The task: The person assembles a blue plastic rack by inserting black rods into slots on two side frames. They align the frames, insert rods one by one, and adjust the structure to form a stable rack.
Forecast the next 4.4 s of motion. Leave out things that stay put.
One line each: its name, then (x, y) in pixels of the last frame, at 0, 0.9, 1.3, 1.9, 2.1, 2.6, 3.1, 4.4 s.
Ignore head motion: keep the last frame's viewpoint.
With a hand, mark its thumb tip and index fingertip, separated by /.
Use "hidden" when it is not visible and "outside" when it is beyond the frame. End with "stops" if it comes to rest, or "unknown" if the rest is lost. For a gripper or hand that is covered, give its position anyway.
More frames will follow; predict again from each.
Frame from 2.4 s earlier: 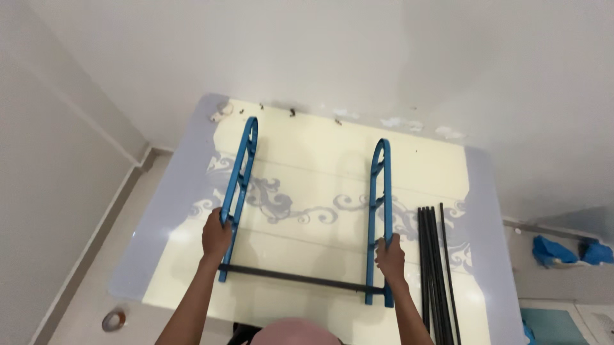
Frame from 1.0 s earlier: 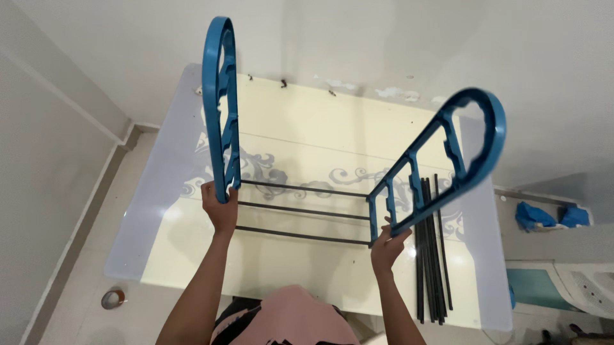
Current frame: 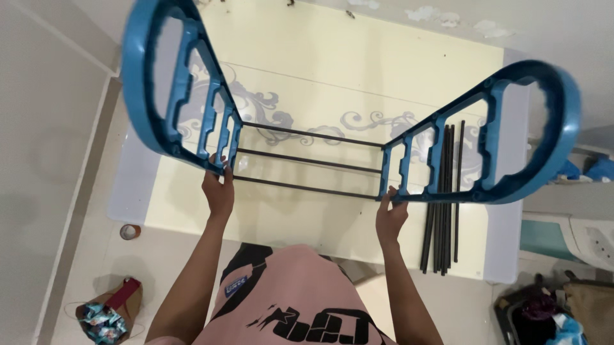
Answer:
thin black rod: hidden hidden hidden (445, 185) (445, 185) (443, 185) (463, 213) (477, 235)
left hand: (228, 166)/(218, 154) (283, 209)/(279, 188) (340, 222)/(348, 201) (426, 230)/(434, 213) (433, 228)/(441, 211) (429, 221)/(438, 207) (448, 209)/(465, 204) (453, 232)/(457, 225)
right hand: (386, 194)/(395, 189) (359, 224)/(377, 212) (371, 232)/(391, 220) (443, 233)/(454, 222) (438, 228)/(448, 216) (437, 226)/(443, 219) (473, 245)/(478, 241) (479, 241)/(479, 235)

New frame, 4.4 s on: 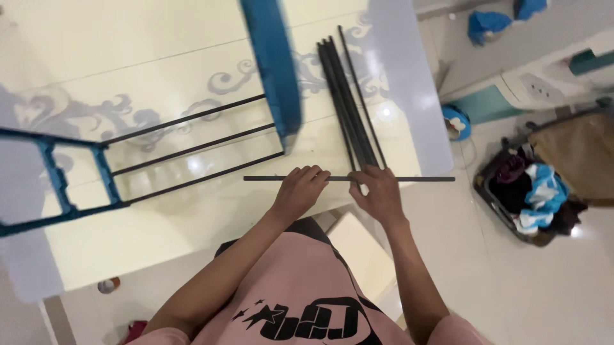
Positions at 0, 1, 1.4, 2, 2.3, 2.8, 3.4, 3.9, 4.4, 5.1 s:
thin black rod: (349, 178) (143, 216) (127, 207) (161, 161) (168, 144) (121, 129) (136, 109) (129, 107) (128, 104) (124, 103)
left hand: (325, 184)/(326, 177) (151, 219)/(146, 213) (101, 223)/(94, 219) (102, 195)/(103, 181) (105, 177)/(107, 162) (14, 166)/outside (26, 153)/outside (33, 161)/outside (35, 157)/(3, 137) (20, 156)/outside
right hand: (354, 184)/(352, 177) (181, 206)/(180, 199) (157, 199)/(154, 191) (169, 161)/(164, 155) (136, 161)/(123, 152) (95, 139)/(81, 133) (88, 120)/(72, 114) (86, 115)/(71, 109) (83, 114)/(65, 109) (81, 112)/(61, 108)

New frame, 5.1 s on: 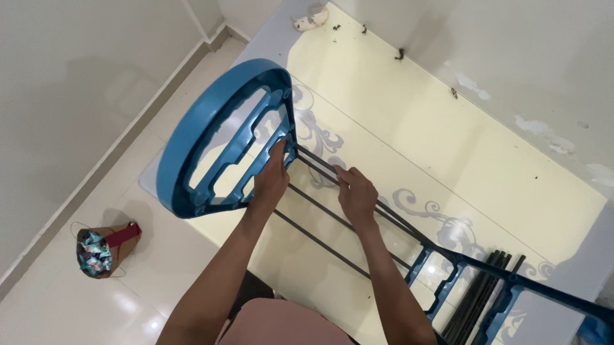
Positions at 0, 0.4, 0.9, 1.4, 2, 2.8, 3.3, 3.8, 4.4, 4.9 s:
thin black rod: (365, 196) (366, 197) (372, 197) (384, 201) stops
left hand: (280, 161)/(284, 140) (281, 161)/(285, 138) (310, 169)/(320, 158) (390, 213)/(402, 209) (413, 230)/(424, 233) (413, 227)/(424, 227) (414, 226)/(424, 229) (430, 235)/(429, 233) (438, 242)/(437, 241) (438, 247)/(438, 243)
right hand: (341, 178)/(334, 165) (338, 178)/(334, 166) (350, 188)/(355, 173) (438, 259)/(444, 251) (458, 276)/(473, 271) (454, 276)/(471, 269) (455, 273)/(466, 267) (456, 270)/(462, 264) (460, 264)/(464, 263) (441, 267)/(466, 267)

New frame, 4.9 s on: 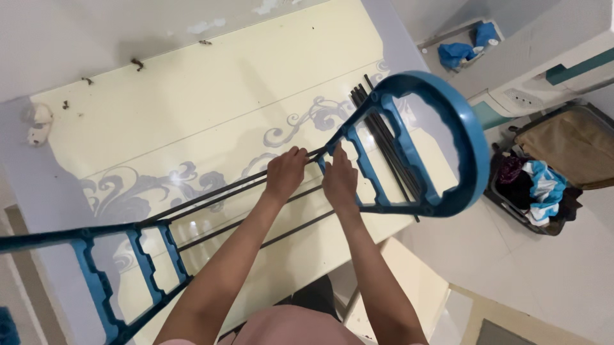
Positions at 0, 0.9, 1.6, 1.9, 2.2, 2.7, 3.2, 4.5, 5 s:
blue plastic rack with black crossbars: (254, 217) (243, 243) stops
thin black rod: (235, 185) (219, 220) stops
thin black rod: hidden hidden (385, 177) (385, 177) (385, 180) (416, 203) (450, 217) (376, 300) outside
left hand: (307, 160)/(304, 158) (341, 272)/(339, 256) (400, 238)/(398, 219) (398, 224)/(394, 208) (395, 216)/(391, 201) (408, 206)/(411, 198) (426, 218)/(426, 210) (356, 306)/(353, 302) outside
right hand: (328, 165)/(339, 144) (354, 285)/(356, 264) (410, 234)/(412, 217) (400, 219)/(398, 202) (397, 215)/(394, 202) (429, 224)/(429, 212) (448, 225)/(446, 216) (409, 294)/(408, 286) (319, 336)/(315, 327)

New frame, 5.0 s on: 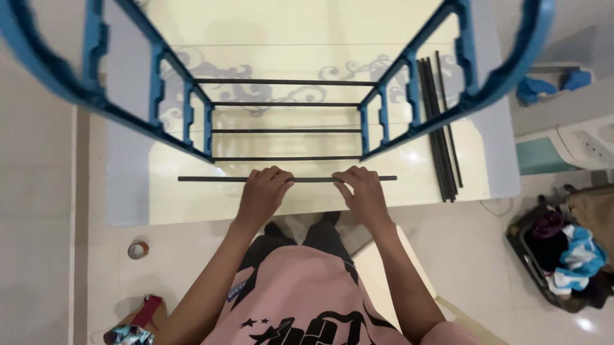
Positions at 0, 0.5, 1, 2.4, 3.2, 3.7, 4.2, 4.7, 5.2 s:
thin black rod: (287, 179) (248, 169) (260, 143) (262, 109) (263, 113) (267, 115) (274, 108) (291, 101) (306, 103)
left hand: (292, 183)/(290, 179) (218, 176)/(213, 173) (204, 157)/(201, 155) (163, 125)/(137, 99) (172, 133)/(154, 107) (176, 137)/(158, 112) (200, 115)/(195, 91) (291, 107)/(292, 97) (331, 107)/(329, 104)
right hand: (336, 184)/(335, 176) (277, 171)/(273, 163) (268, 148)/(263, 140) (229, 112)/(218, 104) (224, 116)/(211, 108) (222, 118)/(209, 112) (235, 113)/(228, 102) (325, 98)/(325, 86) (401, 113)/(414, 95)

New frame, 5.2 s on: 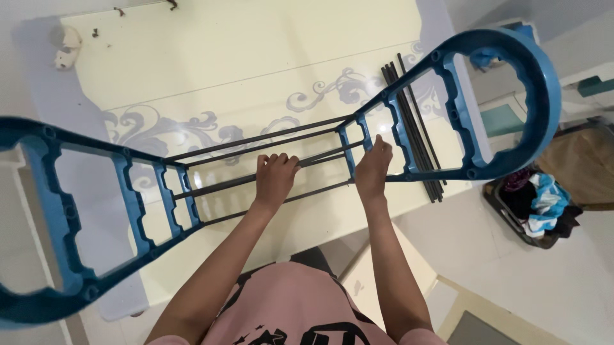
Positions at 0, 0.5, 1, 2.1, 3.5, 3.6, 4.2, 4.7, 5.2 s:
blue plastic rack with black crossbars: (269, 175) (272, 175) (272, 174) (270, 175) (265, 176) (263, 178) (262, 187) stops
thin black rod: (271, 171) (271, 168) (269, 167) (269, 168) (264, 171) (263, 172) (261, 185) (263, 187) (258, 192)
left hand: (297, 167)/(295, 165) (299, 166)/(296, 163) (299, 165)/(295, 163) (298, 164)/(295, 166) (327, 153)/(324, 152) (328, 155)/(325, 153) (322, 185)/(321, 168) (335, 185)/(339, 166) (326, 180)/(339, 166)
right hand: (368, 156)/(378, 137) (370, 151)/(373, 134) (370, 146)/(372, 130) (367, 146)/(369, 130) (349, 165)/(363, 137) (347, 164)/(361, 137) (340, 205)/(345, 182) (377, 202)/(383, 188) (371, 209)/(373, 196)

